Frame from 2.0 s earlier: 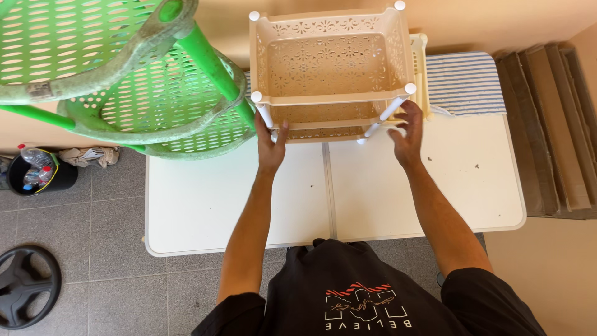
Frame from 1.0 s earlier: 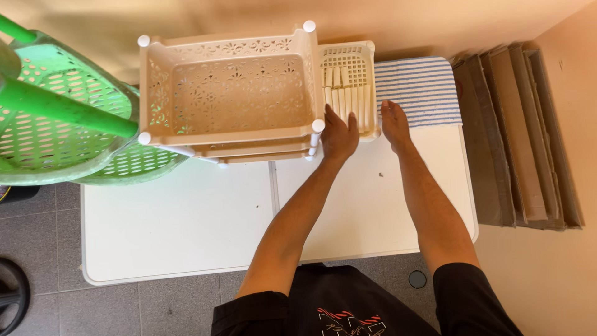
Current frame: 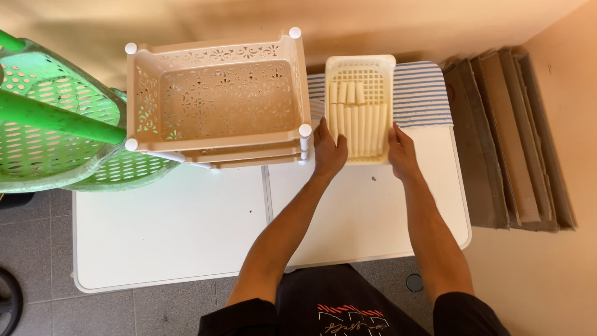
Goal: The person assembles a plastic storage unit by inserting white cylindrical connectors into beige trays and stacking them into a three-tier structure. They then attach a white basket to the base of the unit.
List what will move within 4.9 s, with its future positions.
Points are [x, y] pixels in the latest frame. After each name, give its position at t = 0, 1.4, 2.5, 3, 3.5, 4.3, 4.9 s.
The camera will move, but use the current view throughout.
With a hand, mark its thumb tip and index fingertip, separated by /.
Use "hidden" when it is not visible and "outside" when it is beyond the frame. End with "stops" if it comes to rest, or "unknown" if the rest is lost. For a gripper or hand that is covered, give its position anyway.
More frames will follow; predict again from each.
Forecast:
stack of cream baskets holding tubes: [359, 110] [349, 201] [347, 203] [348, 202] [349, 200] [354, 196] [427, 191]
left hand: [342, 135]/[323, 117] [324, 217]/[321, 202] [322, 218]/[318, 203] [323, 215]/[317, 210] [322, 214]/[319, 210] [326, 210]/[322, 205] [398, 210]/[389, 203]
right hand: [390, 129]/[385, 120] [381, 213]/[384, 205] [377, 213]/[381, 204] [378, 210]/[376, 210] [383, 209]/[379, 210] [387, 207]/[385, 206] [461, 206]/[459, 203]

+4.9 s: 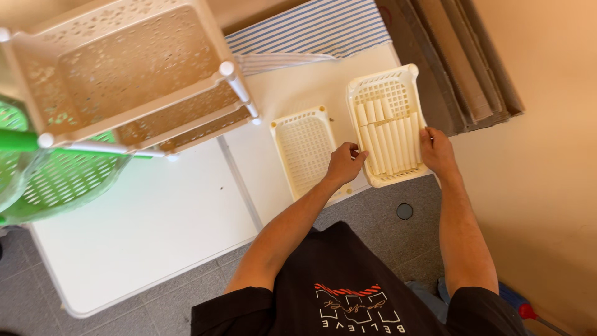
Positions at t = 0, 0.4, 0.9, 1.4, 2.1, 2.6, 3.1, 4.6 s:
stack of cream baskets holding tubes: [389, 126] [391, 125] [391, 127] [403, 124] stops
shallow cream perforated tray: [307, 153] [307, 153] [307, 153] [307, 153] [313, 159] [234, 217] [203, 225] [209, 220]
left hand: [367, 152]/[357, 148] [372, 146]/[364, 146] [373, 148]/[368, 150] [327, 157]/[324, 154] [301, 179]/[297, 175] [253, 232]/[267, 232] [232, 239]/[246, 234] [172, 240]/[176, 221]
right hand: [423, 131]/[423, 129] [421, 128]/[420, 127] [420, 129]/[420, 127] [395, 129]/[396, 122] [348, 156]/[351, 147] [265, 170]/[259, 167] [243, 174]/[233, 152] [294, 179]/[292, 169]

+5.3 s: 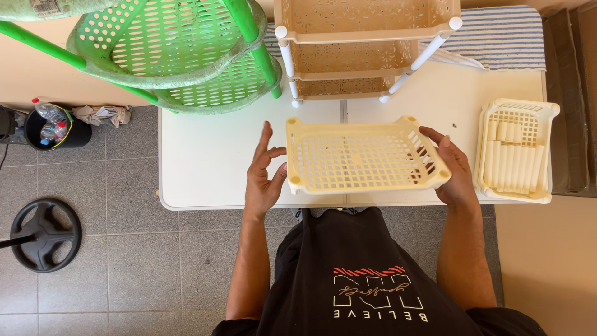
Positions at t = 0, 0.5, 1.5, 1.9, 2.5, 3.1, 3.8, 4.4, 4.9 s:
shallow cream perforated tray: [362, 157] [357, 152] [357, 148] [359, 144] [356, 145] [354, 141] [352, 136] [341, 152] [344, 155]
left hand: [291, 163]/[289, 148] [282, 154]/[277, 132] [279, 152]/[278, 130] [285, 154]/[279, 131] [285, 150]/[279, 130] [267, 145]/[283, 136] [262, 153]/[276, 145] [295, 160]/[293, 156] [299, 162]/[297, 158]
right hand: [447, 139]/[423, 132] [431, 146]/[418, 132] [413, 153]/[428, 124] [423, 152]/[417, 135] [431, 146]/[442, 120] [438, 141]/[422, 135] [419, 147]/[422, 146] [388, 157]/[392, 151] [389, 161]/[392, 154]

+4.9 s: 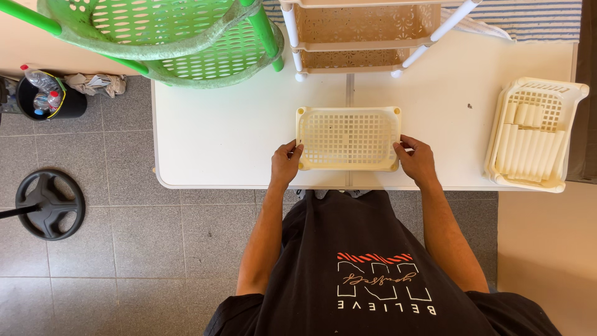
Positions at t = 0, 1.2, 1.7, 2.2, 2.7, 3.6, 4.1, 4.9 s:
shallow cream perforated tray: [348, 138] [346, 138] [345, 138] [337, 145] stops
short cream tube connector: [538, 116] [538, 116] [538, 116] [538, 116] [536, 104] [413, 136] [317, 164] [297, 121]
left hand: [301, 146]/[298, 142] [302, 142]/[300, 128] [302, 143]/[296, 128] [347, 140]/[347, 131] [510, 124]/[508, 119] [400, 146]/[399, 136] [315, 168]/[311, 155] [300, 124]/[297, 115]
right hand: [396, 145]/[399, 138] [387, 145]/[392, 133] [382, 141]/[388, 130] [479, 141]/[481, 138] [527, 107]/[535, 102] [413, 144]/[415, 129] [318, 170]/[315, 156] [301, 123]/[293, 115]

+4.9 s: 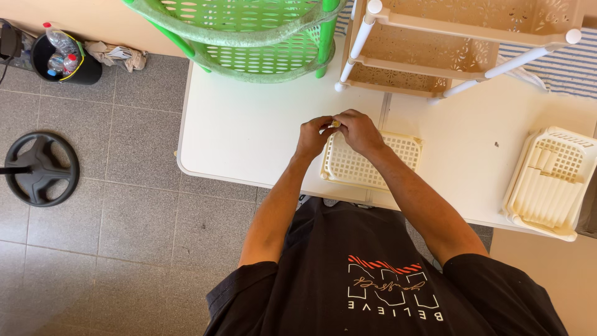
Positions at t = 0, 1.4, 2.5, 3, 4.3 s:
short cream tube connector: [335, 124] [322, 129] stops
short cream tube connector: [550, 161] [550, 161] [548, 149] [449, 154] [421, 192]
left hand: [335, 128]/[334, 118] [450, 162]/[454, 157] [542, 155]/[536, 142] [431, 160]/[433, 144] [405, 195]/[409, 184]
right hand: [338, 127]/[333, 118] [460, 160]/[464, 153] [535, 159]/[537, 155] [437, 163]/[444, 151] [412, 197]/[415, 184]

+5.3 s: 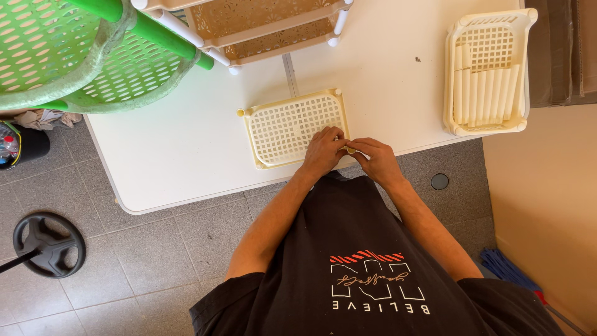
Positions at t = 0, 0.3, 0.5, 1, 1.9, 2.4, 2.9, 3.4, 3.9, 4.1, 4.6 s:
short cream tube connector: [350, 148] [350, 149] [351, 163] stops
short cream tube connector: [466, 56] [466, 56] [466, 56] [456, 69] [402, 88] [272, 159] [248, 197] [251, 188] [257, 184] stops
left hand: [347, 152]/[348, 144] [348, 155]/[349, 143] [343, 153]/[352, 130] [445, 73]/[447, 68] [403, 90]/[400, 84] [274, 171]/[268, 155] [248, 206]/[238, 195] [253, 190]/[246, 180] [258, 186]/[253, 176] [258, 186]/[253, 176] [247, 191]/[242, 175]
right hand: [351, 153]/[348, 144] [350, 153]/[348, 141] [364, 147]/[367, 125] [461, 63]/[465, 59] [404, 100]/[405, 90] [281, 170]/[277, 156] [260, 200]/[253, 187] [250, 196]/[240, 189] [259, 190]/[248, 183] [259, 189]/[249, 183] [268, 187]/[260, 174]

